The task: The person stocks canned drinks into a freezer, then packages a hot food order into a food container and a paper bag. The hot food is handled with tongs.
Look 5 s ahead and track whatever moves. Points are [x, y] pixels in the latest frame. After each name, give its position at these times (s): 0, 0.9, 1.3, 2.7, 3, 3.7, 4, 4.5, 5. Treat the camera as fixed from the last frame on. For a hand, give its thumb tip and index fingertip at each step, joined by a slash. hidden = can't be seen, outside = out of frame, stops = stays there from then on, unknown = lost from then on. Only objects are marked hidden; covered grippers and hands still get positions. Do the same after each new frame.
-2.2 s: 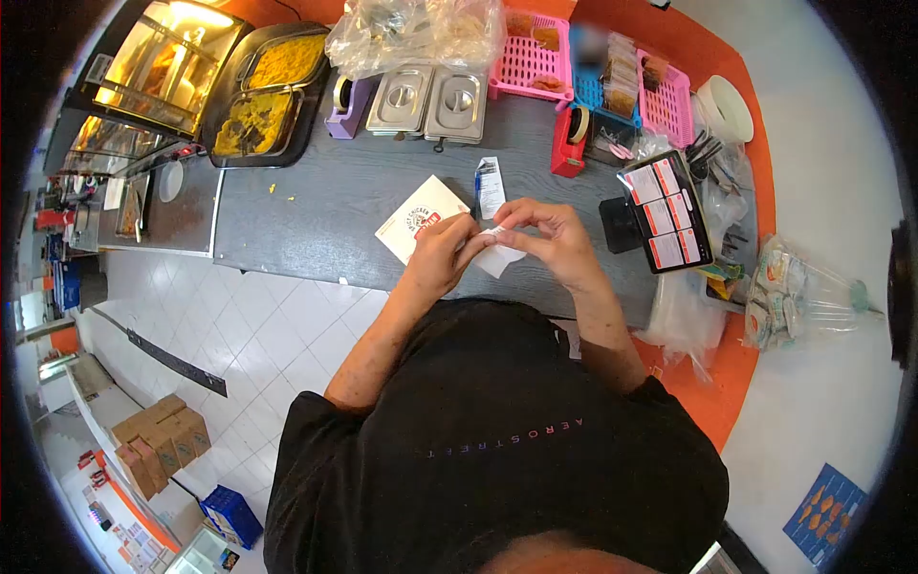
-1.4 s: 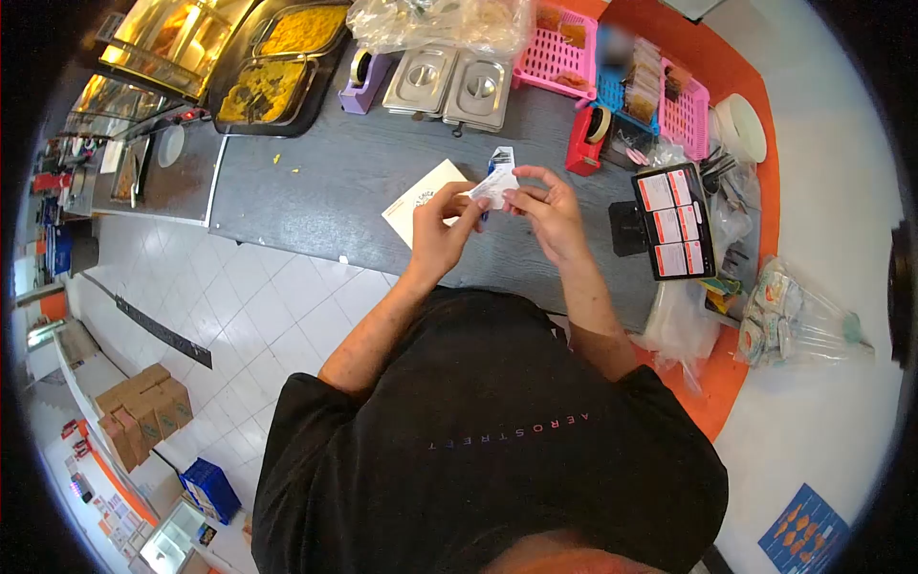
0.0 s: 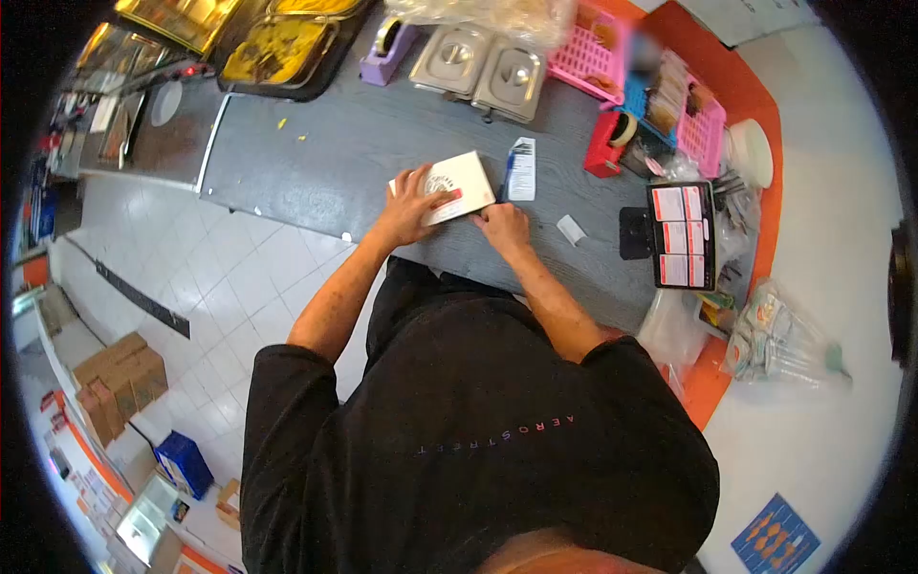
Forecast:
cream and red food box: [446, 188] [494, 203] [495, 198] [487, 202] [488, 203] [491, 202] [490, 203] [493, 202] [524, 243]
printed order receipt with black band: [522, 169] [541, 158] [505, 206] [484, 203] [484, 201] [489, 204] [488, 204] [488, 206] [525, 243]
left hand: [442, 227]/[457, 195] [481, 223]/[471, 201] [500, 228]/[496, 206] [483, 219]/[467, 176] [484, 222]/[467, 175] [483, 241]/[474, 204] [483, 241]/[474, 204] [478, 241]/[475, 203] [483, 269]/[521, 225]
right hand: [473, 217]/[490, 222] [533, 176]/[539, 173] [508, 218]/[524, 218] [493, 179]/[505, 174] [502, 165]/[500, 150] [609, 170]/[608, 167] [550, 200]/[551, 206] [499, 252]/[516, 244] [688, 239]/[684, 237]

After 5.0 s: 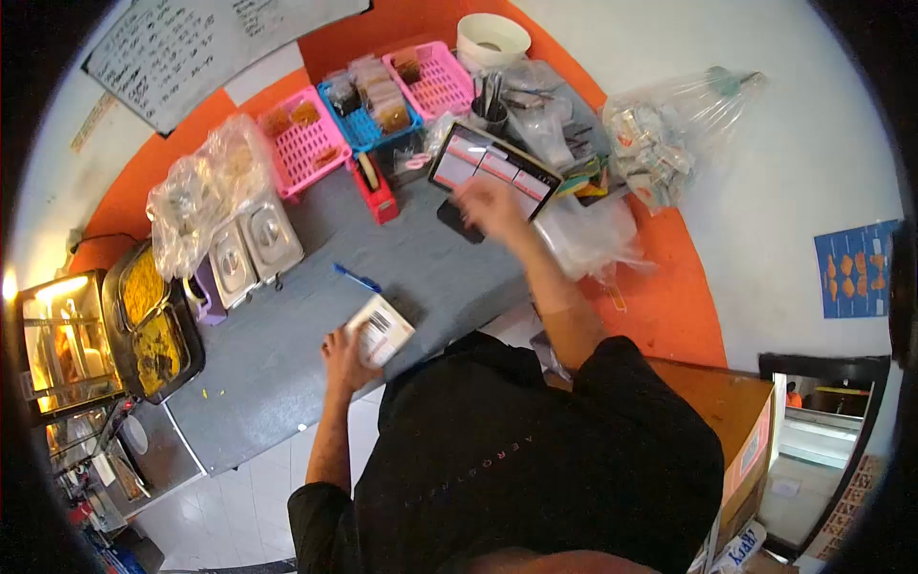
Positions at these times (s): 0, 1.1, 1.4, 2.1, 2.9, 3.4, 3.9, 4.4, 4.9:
cream and red food box: [377, 333] [467, 276] [467, 276] [464, 297] [472, 293] [444, 307] stops
printed order receipt with black band: [374, 334] [468, 273] [468, 273] [472, 289] [489, 290] [460, 298] [434, 306] stops
small crumpled clear plastic packet: hidden [452, 69] [458, 172] [452, 259] hidden hidden hidden hidden hidden
clear plastic carrier bag: hidden hidden hidden hidden [600, 237] [639, 250] [637, 319] [654, 461] [634, 536]
left hand: [378, 372]/[364, 323] [441, 206]/[426, 190] [455, 181]/[457, 173] [452, 291]/[445, 285] [485, 308]/[497, 272] [477, 278]/[438, 248] [609, 283]/[606, 275] [634, 437]/[644, 405] [620, 504]/[624, 489]
right hand: [460, 197]/[458, 198] [476, 71]/[472, 71] [497, 176]/[488, 164] [461, 253]/[459, 245] [615, 241]/[615, 240] [646, 222]/[650, 223] [683, 351]/[691, 340] [681, 485]/[667, 472] [662, 563]/[658, 554]

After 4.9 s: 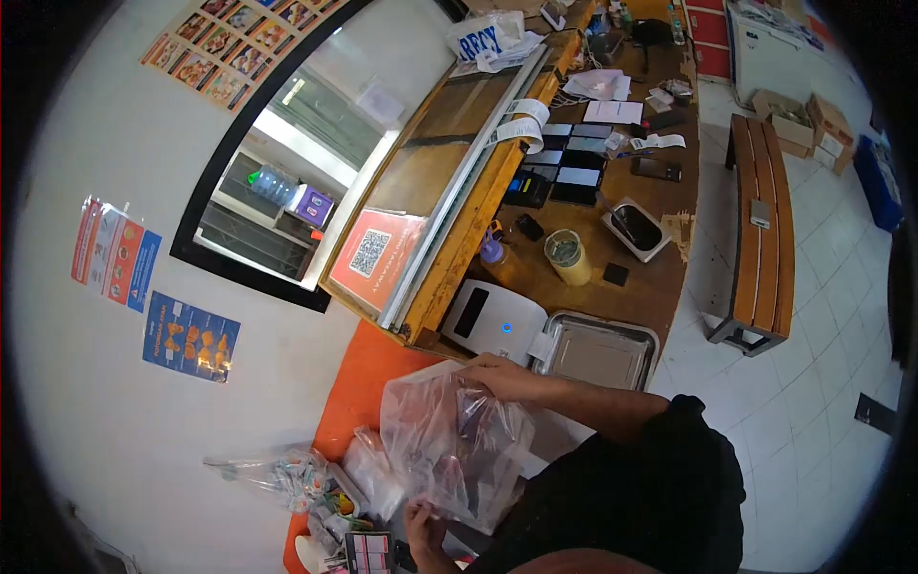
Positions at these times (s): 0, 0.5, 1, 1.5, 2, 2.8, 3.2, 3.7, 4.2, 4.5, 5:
clear plastic carrier bag: [453, 445] [441, 470] [415, 502] [422, 493] [444, 484] [449, 475] [420, 490] [479, 472] [531, 480] [494, 554] outside
left hand: [420, 506]/[421, 491] [436, 527]/[438, 524] [424, 547]/[423, 544] [409, 538]/[417, 541] [420, 533]/[426, 532] [438, 501]/[437, 501] [397, 528]/[408, 539] [453, 492]/[445, 490] [523, 533]/[531, 527] outside outside
right hand: [456, 372]/[452, 390] [419, 412]/[424, 434] [389, 464]/[400, 473] [401, 448]/[404, 453] [424, 427]/[426, 420] [462, 443]/[468, 435] [456, 460]/[434, 424] [499, 433]/[489, 423] [541, 447]/[549, 448] [520, 500]/[515, 501] outside

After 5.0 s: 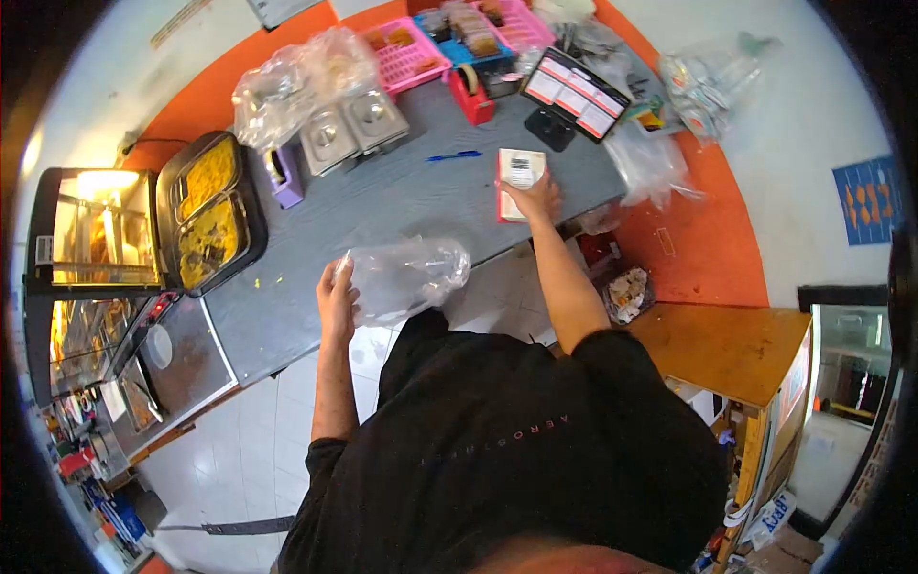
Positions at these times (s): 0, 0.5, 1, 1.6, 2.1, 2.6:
cream and red food box: [522, 185] [354, 229] [356, 237] [343, 237] [360, 234] [374, 242]
printed order receipt with black band: [521, 177] [443, 205] [357, 242] [361, 234] [365, 227] [372, 244]
clear plastic carrier bag: [404, 277] [331, 246] [330, 252] [327, 252] [358, 222] [365, 218]
left hand: [350, 264]/[352, 262] [312, 230]/[327, 229] [299, 255]/[312, 248] [360, 254]/[335, 222] [374, 245]/[350, 205] [341, 278]/[348, 279]
right hand: [500, 187]/[551, 169] [348, 264]/[341, 190] [370, 248]/[326, 242] [362, 257]/[325, 233] [368, 180]/[381, 175] [364, 156]/[383, 149]

